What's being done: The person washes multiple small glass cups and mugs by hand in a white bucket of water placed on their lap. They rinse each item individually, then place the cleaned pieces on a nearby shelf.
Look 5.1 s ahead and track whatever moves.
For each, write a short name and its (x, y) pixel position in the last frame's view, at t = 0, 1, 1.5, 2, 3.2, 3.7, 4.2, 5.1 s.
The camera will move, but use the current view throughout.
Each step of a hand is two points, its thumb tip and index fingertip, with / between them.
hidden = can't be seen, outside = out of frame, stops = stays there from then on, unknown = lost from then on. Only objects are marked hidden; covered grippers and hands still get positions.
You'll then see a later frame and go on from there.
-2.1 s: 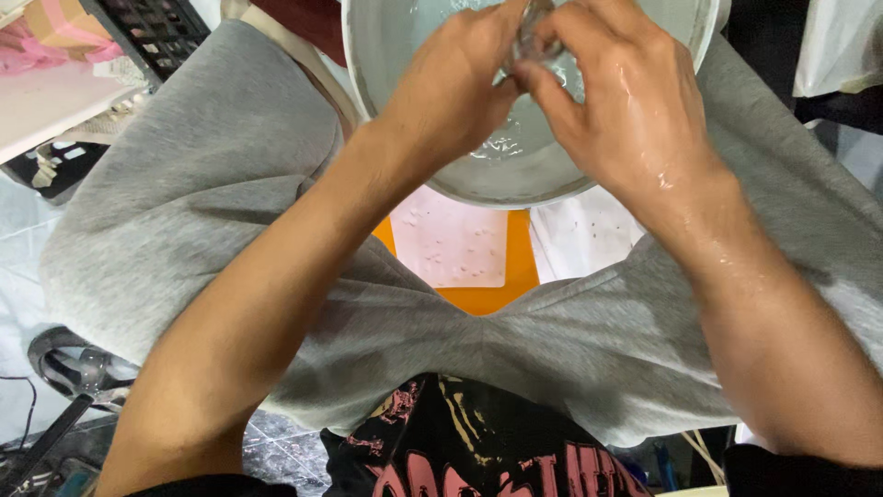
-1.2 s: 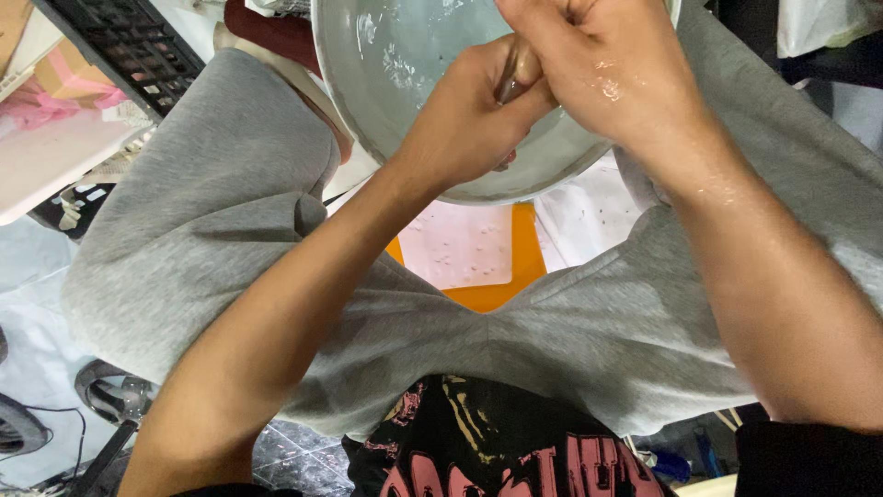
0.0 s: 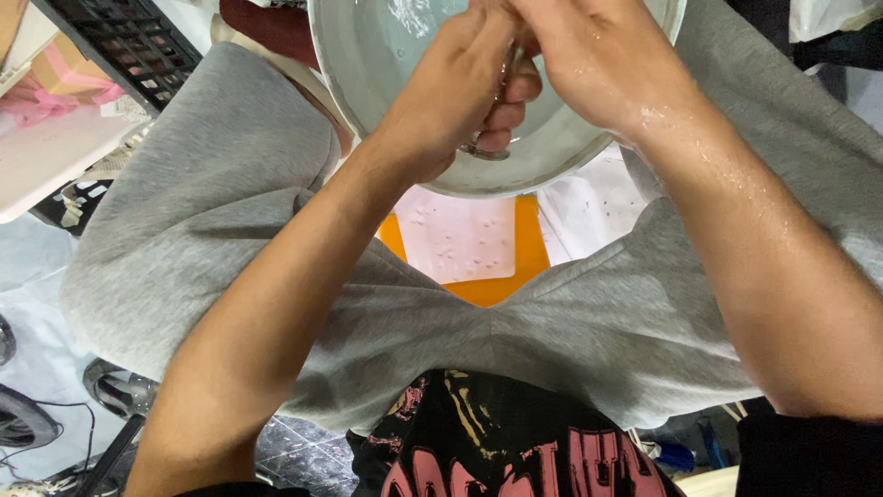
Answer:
small clear glass cup: (499, 94) (478, 28) (472, 24) (452, 4) outside outside (676, 2) outside
left hand: outside/(545, 58) outside/(491, 2) (513, 6)/(515, 16) outside outside unknown

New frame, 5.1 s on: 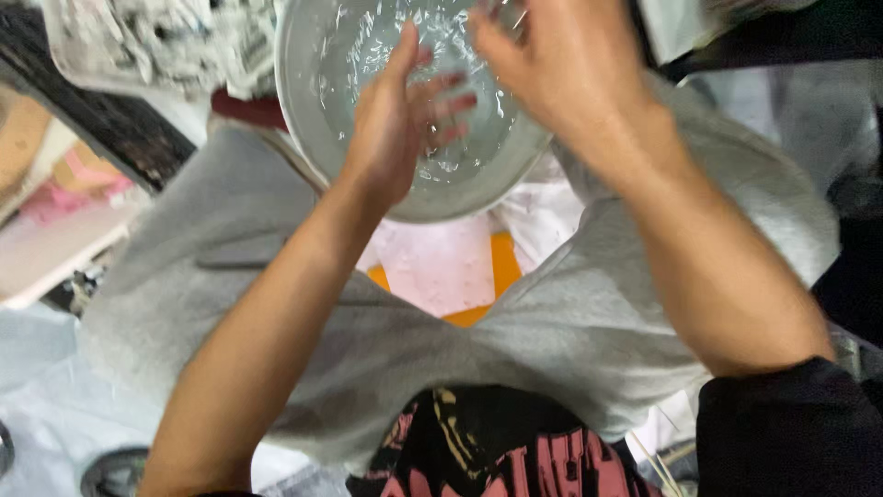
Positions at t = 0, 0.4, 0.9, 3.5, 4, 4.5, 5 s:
small clear glass cup: (508, 17) (477, 51) (452, 86) hidden hidden hidden hidden
left hand: (410, 27)/(442, 49) outside/(482, 32) (443, 48)/(468, 72) unknown
right hand: (477, 22)/(496, 2) (455, 78)/(475, 26) (478, 23)/(517, 3) (466, 116)/(480, 89) (475, 139)/(451, 117) (409, 116)/(421, 119) (400, 94)/(412, 116)

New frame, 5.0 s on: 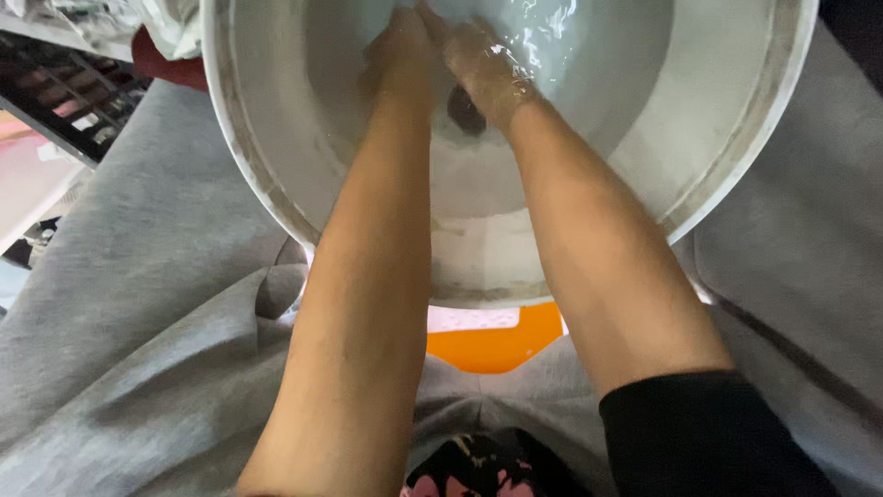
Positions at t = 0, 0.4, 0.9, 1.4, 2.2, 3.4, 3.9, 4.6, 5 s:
small clear glass cup: hidden hidden hidden (522, 157) (587, 190) (558, 249) (542, 258) (608, 351) (694, 460)
right hand: (437, 13)/(453, 39) outside/(475, 16) outside/(505, 0) (562, 112)/(529, 87) (523, 213)/(504, 204) (512, 249)/(490, 219) (517, 280)/(529, 247) (541, 355)/(574, 340) (582, 450)/(681, 434)

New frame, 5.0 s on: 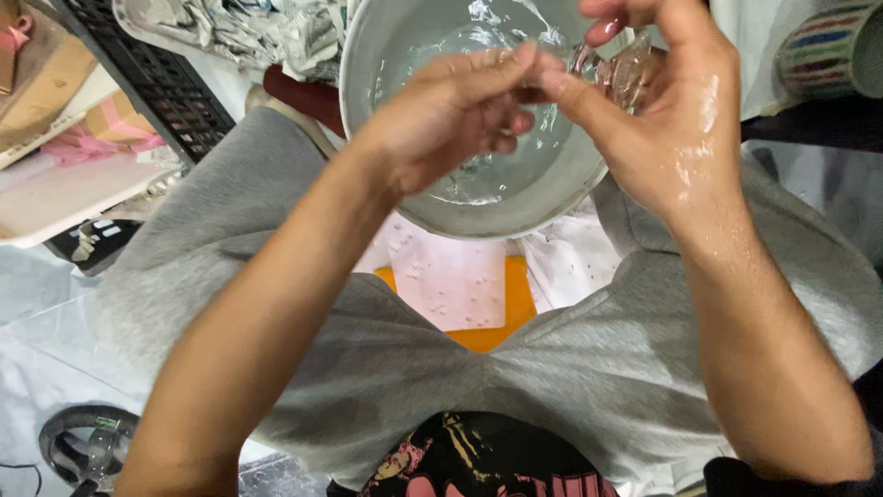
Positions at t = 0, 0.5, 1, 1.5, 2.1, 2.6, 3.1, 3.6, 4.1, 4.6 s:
small clear glass cup: (607, 75) (566, 83) (572, 65) (554, 50) (523, 61) (477, 125) (525, 106) (496, 101) (490, 128) (488, 124)
left hand: (528, 48)/(558, 81) (531, 42)/(549, 94) (548, 84)/(563, 88) (509, 43)/(541, 65) (468, 4)/(495, 54) (485, 23)/(488, 57) (501, 48)/(500, 96) (507, 29)/(509, 64) (503, 76)/(500, 117) (490, 85)/(496, 118)
right hand: (553, 83)/(592, 21) (607, 45)/(593, 31) (592, 28)/(595, 30) (602, 14)/(586, 39) (544, 52)/(554, 54) (476, 193)/(448, 169) (566, 69)/(529, 120) (490, 113)/(476, 87) (502, 139)/(492, 125) (488, 129)/(480, 117)

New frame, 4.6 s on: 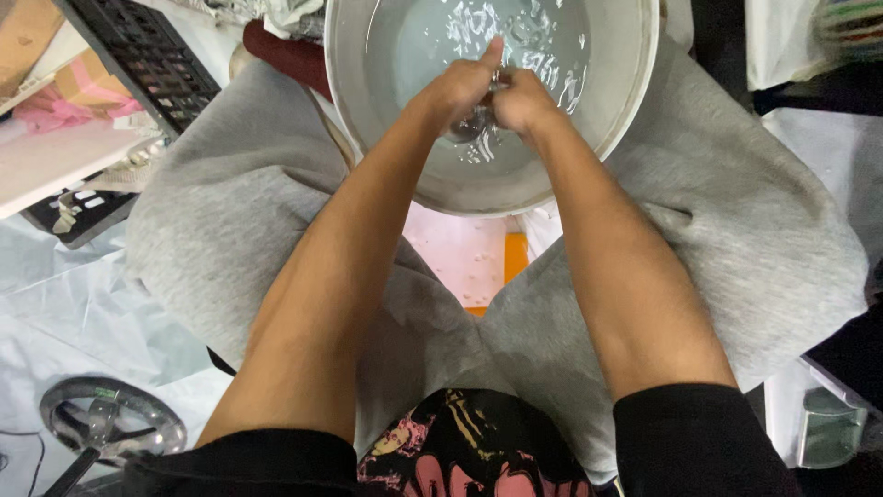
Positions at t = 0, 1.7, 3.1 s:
small clear glass cup: (490, 88) (519, 9) hidden
left hand: (495, 45)/(498, 83) outside outside/(520, 24)
right hand: (490, 93)/(482, 82) (512, 53)/(523, 9) (518, 69)/(542, 51)

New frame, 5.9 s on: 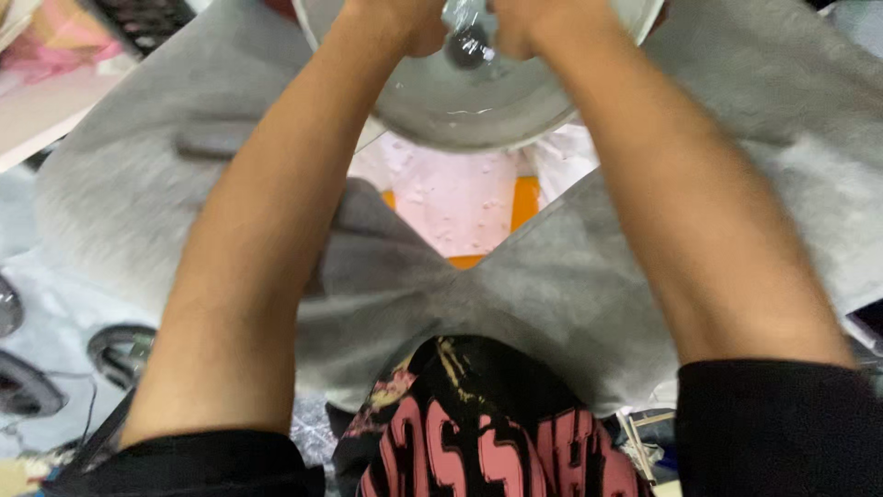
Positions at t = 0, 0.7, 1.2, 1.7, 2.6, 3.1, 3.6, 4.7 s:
small brown ceramic cup: (468, 48) (468, 48) (450, 70) (456, 48) (467, 38) (444, 3) outside (488, 26)

